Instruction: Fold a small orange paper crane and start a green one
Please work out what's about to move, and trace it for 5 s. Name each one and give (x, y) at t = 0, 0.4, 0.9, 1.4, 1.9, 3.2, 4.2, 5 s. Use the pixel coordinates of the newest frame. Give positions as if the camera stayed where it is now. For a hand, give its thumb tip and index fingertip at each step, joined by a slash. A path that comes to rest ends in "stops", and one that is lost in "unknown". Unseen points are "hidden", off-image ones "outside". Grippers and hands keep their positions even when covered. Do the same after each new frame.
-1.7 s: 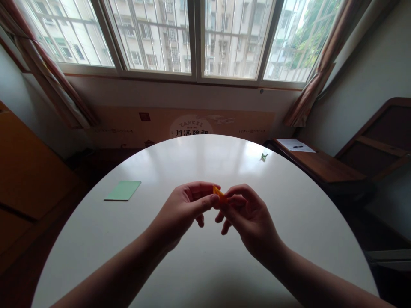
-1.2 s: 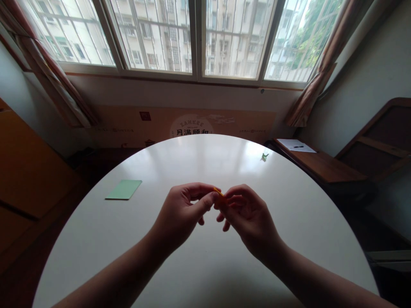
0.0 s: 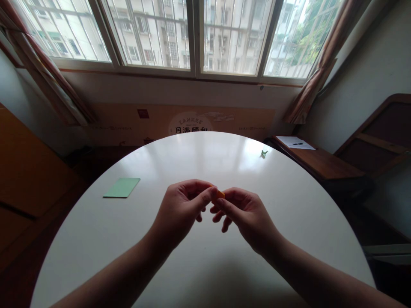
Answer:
orange folded paper: (219, 196) (218, 197) (219, 198) (218, 196) (215, 200) (219, 206) (219, 208) (222, 209)
left hand: (219, 190)/(218, 194) (219, 191)/(220, 203) (199, 173)/(198, 179) (218, 191)/(219, 198) (215, 194)/(215, 201) (219, 197)/(219, 199) (221, 198)/(224, 197) (221, 202)/(220, 209)
right hand: (215, 201)/(212, 204) (214, 205)/(214, 208) (218, 204)/(222, 212) (217, 201)/(220, 210) (215, 203)/(218, 213) (220, 196)/(218, 203) (223, 196)/(224, 200) (223, 197)/(223, 201)

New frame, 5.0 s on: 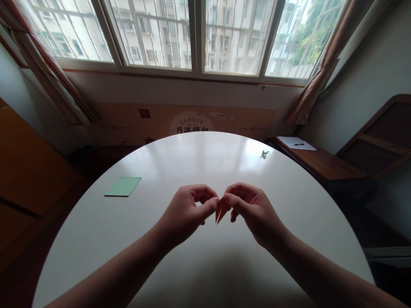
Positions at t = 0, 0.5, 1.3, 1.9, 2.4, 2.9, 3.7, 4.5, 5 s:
orange folded paper: (222, 208) (223, 204) (216, 201) (218, 200) (219, 204) (221, 206) (218, 195) (219, 203) (220, 205)
left hand: (221, 201)/(220, 208) (223, 200)/(222, 206) (221, 194)/(221, 202) (219, 191)/(220, 196) (221, 194)/(223, 202) (224, 200)/(224, 204) (217, 189)/(216, 194) (222, 200)/(222, 204) (219, 199)/(220, 204)
right hand: (223, 196)/(224, 200) (225, 193)/(224, 196) (217, 199)/(217, 204) (219, 198)/(219, 200) (219, 201)/(221, 206) (220, 205)/(223, 208) (219, 196)/(217, 203) (218, 203)/(221, 204) (222, 204)/(225, 207)

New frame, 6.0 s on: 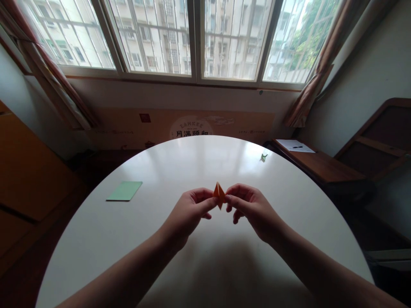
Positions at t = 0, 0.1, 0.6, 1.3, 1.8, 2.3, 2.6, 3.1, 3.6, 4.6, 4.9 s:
orange folded paper: (219, 196) (220, 197) (218, 198) (220, 206) (220, 210) (233, 196) (224, 204) (224, 197) (223, 196) (222, 214) (223, 215)
left hand: (224, 198)/(224, 201) (226, 201)/(227, 203) (223, 199)/(224, 205) (220, 206)/(219, 209) (216, 210)/(215, 214) (207, 198)/(207, 200) (225, 209)/(223, 212) (228, 206)/(225, 210) (222, 199)/(219, 207) (225, 205)/(223, 217) (227, 206)/(225, 213)
right hand: (224, 198)/(224, 199) (224, 196)/(225, 199) (221, 199)/(223, 204) (219, 207)/(220, 210) (224, 209)/(224, 214) (236, 192)/(237, 198) (227, 200)/(227, 206) (223, 199)/(226, 199) (220, 202)/(219, 204) (221, 200)/(222, 205) (221, 200)/(226, 209)

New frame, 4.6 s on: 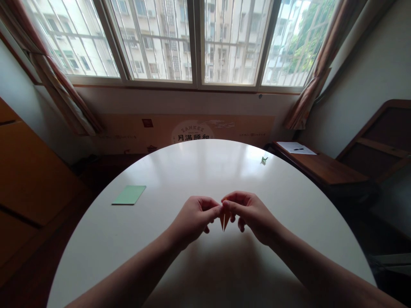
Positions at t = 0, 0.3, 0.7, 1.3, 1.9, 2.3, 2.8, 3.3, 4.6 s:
orange folded paper: (224, 216) (225, 218) (221, 211) (219, 212) (223, 206) (221, 198) (227, 202) (219, 194) (225, 198)
left hand: (227, 208)/(224, 219) (229, 209)/(226, 216) (223, 205)/(223, 208) (221, 201)/(220, 206) (224, 199)/(223, 203) (222, 200)/(218, 198) (223, 203)/(223, 200) (212, 198)/(215, 200) (219, 200)/(221, 199)
right hand: (223, 203)/(224, 208) (222, 203)/(228, 211) (222, 206)/(224, 212) (222, 212)/(224, 217) (224, 205)/(224, 209) (223, 203)/(219, 203) (226, 203)/(223, 207) (223, 200)/(228, 206) (221, 205)/(214, 206)

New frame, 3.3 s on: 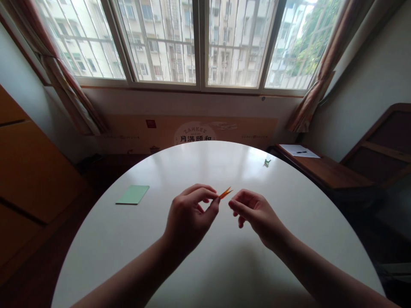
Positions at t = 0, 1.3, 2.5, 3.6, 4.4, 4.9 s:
orange folded paper: (223, 195) (229, 199) (232, 201) (230, 201) (227, 203) (232, 203)
left hand: (216, 200)/(219, 202) (223, 201)/(225, 200) (226, 208)/(232, 206) (225, 207)/(231, 205) (229, 205)/(227, 208) (229, 206)/(229, 207)
right hand: (227, 202)/(232, 208) (225, 207)/(218, 207) (228, 201)/(225, 207) (230, 202)/(227, 206) (227, 207)/(224, 209) (229, 204)/(228, 209)

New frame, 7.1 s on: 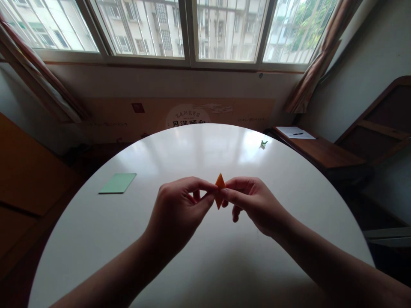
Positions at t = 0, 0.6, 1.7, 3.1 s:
left hand: (212, 192)/(218, 193) (220, 189)/(220, 190) (225, 198)/(224, 205) (218, 193)/(221, 199)

